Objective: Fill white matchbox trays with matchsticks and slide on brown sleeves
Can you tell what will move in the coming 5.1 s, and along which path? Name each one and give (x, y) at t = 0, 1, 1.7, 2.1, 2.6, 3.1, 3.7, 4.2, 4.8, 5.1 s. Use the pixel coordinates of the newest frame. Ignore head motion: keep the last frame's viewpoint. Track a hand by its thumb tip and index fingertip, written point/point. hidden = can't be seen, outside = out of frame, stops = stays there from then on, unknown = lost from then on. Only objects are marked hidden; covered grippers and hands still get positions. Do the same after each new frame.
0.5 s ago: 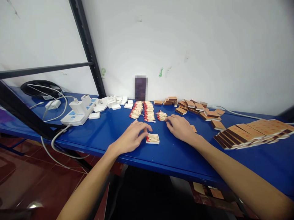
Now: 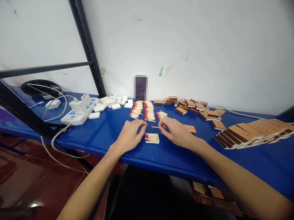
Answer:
brown matchbox sleeve: (190, 129) (190, 129) (190, 129) (190, 129) (190, 129) (190, 129) (184, 127) (168, 144) (165, 143) (163, 143)
red-tipped matchstick: hidden hidden hidden (160, 124) (159, 126) (151, 131) hidden hidden hidden hidden
left hand: (145, 127)/(148, 128) (147, 128)/(147, 130) (149, 128)/(147, 132) (136, 115)/(127, 125) (140, 119)/(133, 128) (134, 114)/(121, 126) (135, 118)/(140, 128) (142, 133)/(143, 136) (149, 146)/(150, 138) (154, 141)/(151, 139)
right hand: (160, 128)/(161, 130) (158, 130)/(159, 134) (166, 120)/(164, 119) (162, 121)/(162, 123) (163, 125)/(163, 127) (155, 129)/(156, 133) (184, 128)/(180, 124) (168, 149)/(163, 139) (164, 148)/(160, 140) (164, 149)/(160, 141)

